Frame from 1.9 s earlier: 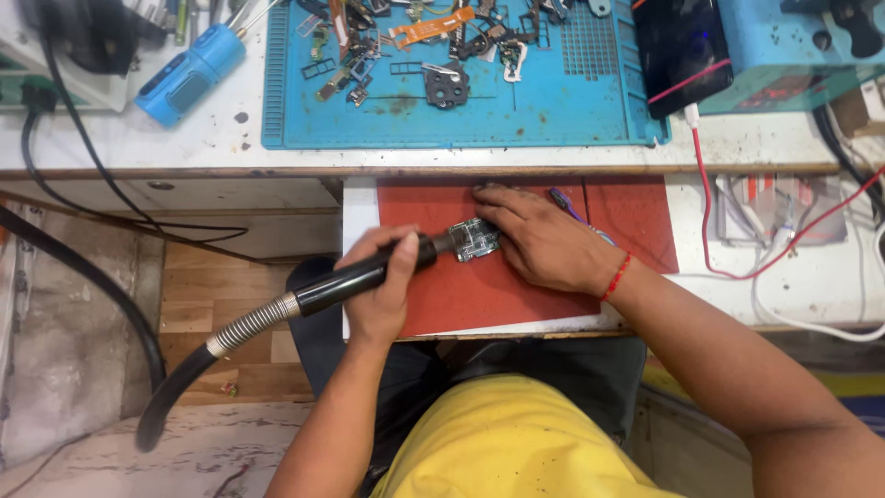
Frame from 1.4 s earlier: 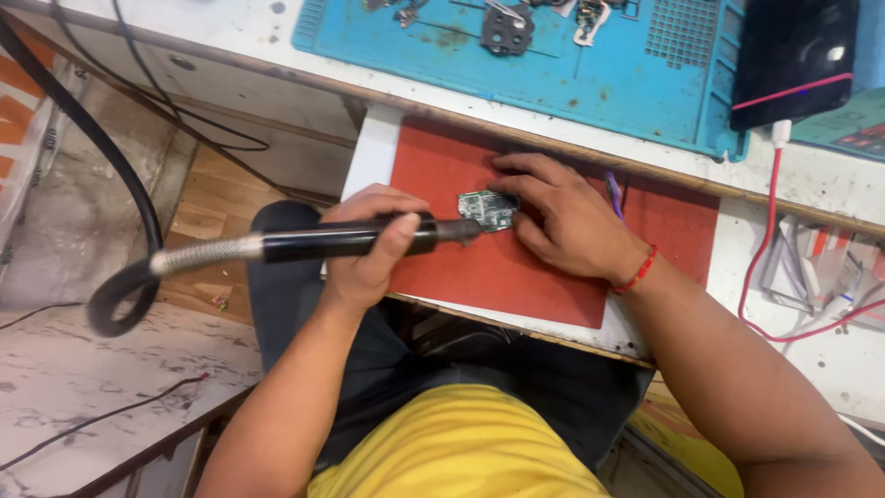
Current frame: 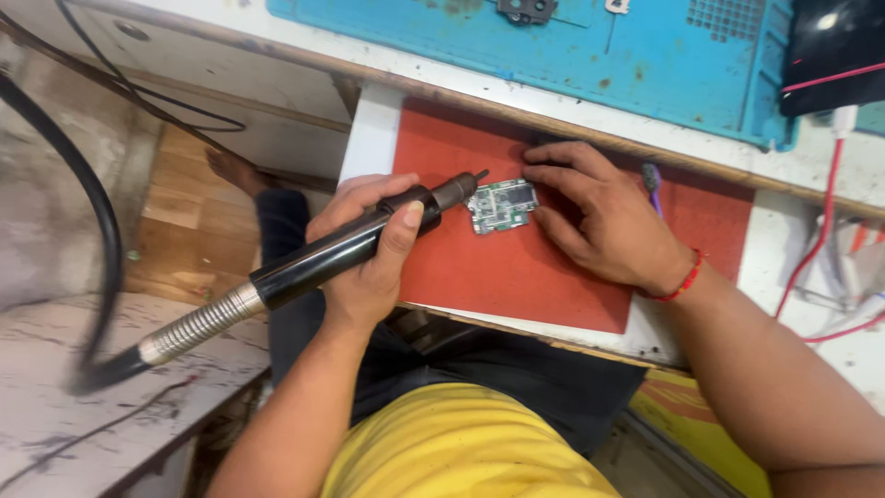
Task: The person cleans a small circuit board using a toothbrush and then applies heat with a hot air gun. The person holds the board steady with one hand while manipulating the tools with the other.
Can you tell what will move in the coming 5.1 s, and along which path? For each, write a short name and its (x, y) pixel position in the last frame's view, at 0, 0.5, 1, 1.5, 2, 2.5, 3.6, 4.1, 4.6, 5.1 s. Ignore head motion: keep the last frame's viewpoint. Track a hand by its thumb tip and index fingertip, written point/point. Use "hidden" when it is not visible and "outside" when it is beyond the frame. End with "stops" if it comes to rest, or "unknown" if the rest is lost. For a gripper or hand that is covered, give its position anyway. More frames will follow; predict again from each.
black hot air gun: (339, 250) (355, 269) (363, 279) (357, 268) (342, 263) (347, 262) (344, 253) (348, 254) stops
small green circuit board: (502, 205) (498, 220) (497, 217) (496, 214) (496, 216) (499, 220) stops
left hand: (426, 224)/(419, 198) (447, 245)/(435, 213) (442, 243)/(432, 216) (438, 228)/(425, 200) (421, 222)/(413, 202) (436, 241)/(431, 213) (422, 224)/(416, 201) (436, 232)/(426, 206) stops
right hand: (540, 216)/(528, 172) (540, 225)/(523, 183) (532, 227)/(520, 187) (534, 225)/(521, 185) (530, 231)/(519, 185) (533, 230)/(521, 191) (531, 232)/(518, 190) (534, 233)/(521, 188) (534, 231)/(522, 190) (538, 227)/(525, 184)

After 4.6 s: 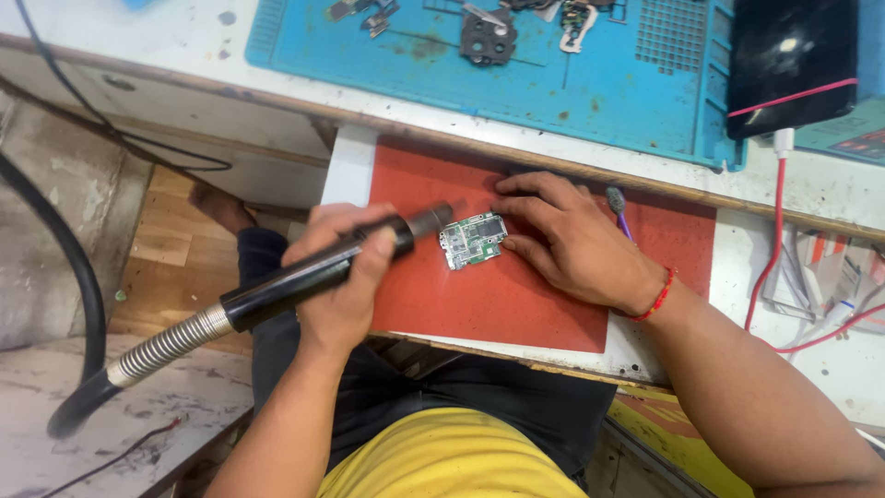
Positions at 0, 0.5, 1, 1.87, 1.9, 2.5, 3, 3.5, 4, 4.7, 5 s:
black hot air gun: (315, 273) (321, 272) (332, 272) (324, 272) (324, 273) (333, 280) (325, 274) (325, 270) (326, 268) (335, 268) (345, 283)
left hand: (403, 245)/(397, 219) (410, 244)/(398, 217) (416, 248)/(400, 214) (415, 252)/(404, 224) (414, 252)/(404, 225) (415, 247)/(405, 218) (406, 239)/(394, 213) (415, 237)/(399, 210) (418, 249)/(405, 218) (420, 249)/(407, 220) (429, 260)/(418, 225)

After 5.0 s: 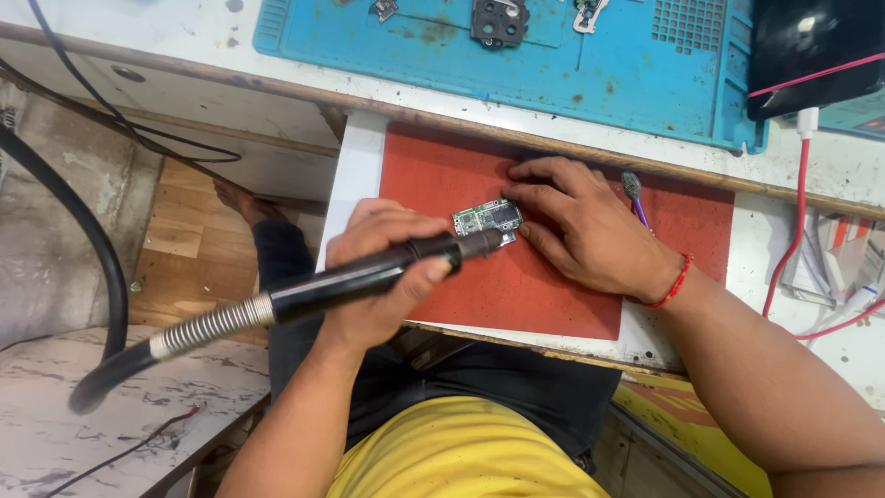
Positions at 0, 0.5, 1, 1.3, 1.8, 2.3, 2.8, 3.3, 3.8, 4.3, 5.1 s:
black hot air gun: (359, 278) (359, 281) (349, 269) (344, 261) (351, 267) (355, 276) (355, 276) (355, 281) (352, 285) (348, 276) (332, 264)
left hand: (442, 253)/(430, 219) (441, 252)/(422, 216) (430, 236)/(412, 208) (436, 247)/(424, 217) (440, 248)/(427, 214) (440, 254)/(429, 216) (439, 248)/(426, 217) (439, 263)/(429, 230) (431, 255)/(423, 225) (425, 243)/(415, 216) (417, 241)/(405, 215)

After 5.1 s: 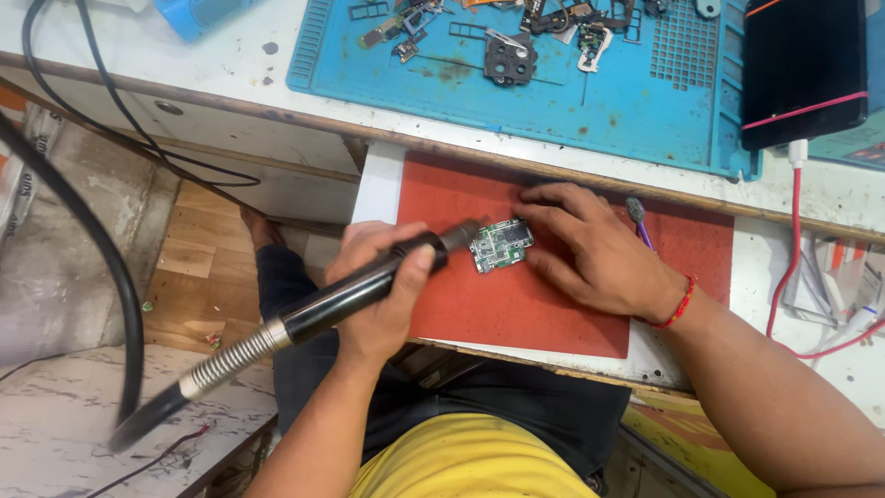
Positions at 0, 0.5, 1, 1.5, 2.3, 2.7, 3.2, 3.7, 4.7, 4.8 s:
black hot air gun: (359, 289) (364, 293) (369, 304) (364, 295) (364, 293) (363, 290) (363, 287) (377, 302) stops
left hand: (441, 267)/(428, 241) (445, 269)/(437, 242) (445, 277)/(436, 248) (441, 267)/(431, 243) (442, 268)/(436, 242) (441, 260)/(431, 238) (448, 268)/(440, 247) (457, 284)/(447, 252) (458, 272)/(443, 240) (464, 283)/(451, 247)
right hand: (532, 263)/(517, 206) (519, 274)/(513, 219) (522, 275)/(515, 222) (528, 276)/(511, 224) (531, 274)/(526, 222) (526, 270)/(526, 214) (535, 274)/(524, 219) (540, 274)/(526, 220) (542, 262)/(532, 222) (542, 265)/(531, 225)

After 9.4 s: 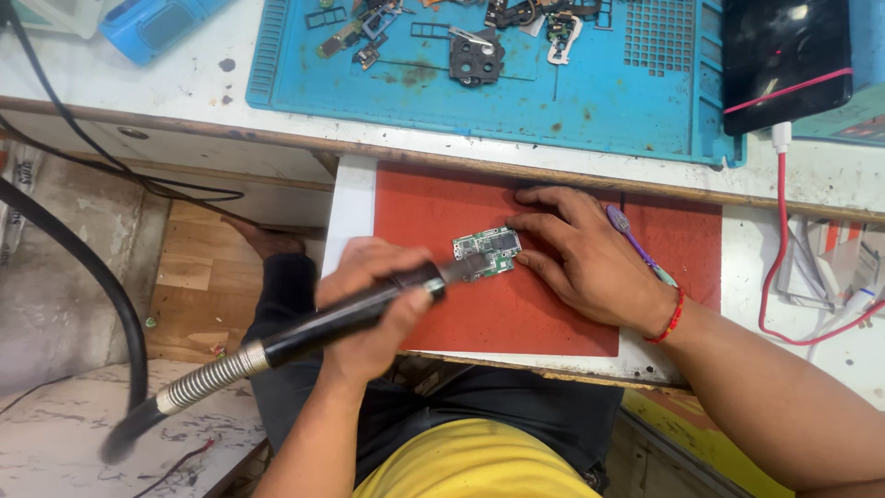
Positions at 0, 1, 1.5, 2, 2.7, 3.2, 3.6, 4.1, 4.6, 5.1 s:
right hand: (522, 259)/(512, 220) (524, 254)/(517, 215) (523, 259)/(515, 218) (520, 276)/(507, 231) (515, 279)/(501, 214) (522, 276)/(498, 225) stops

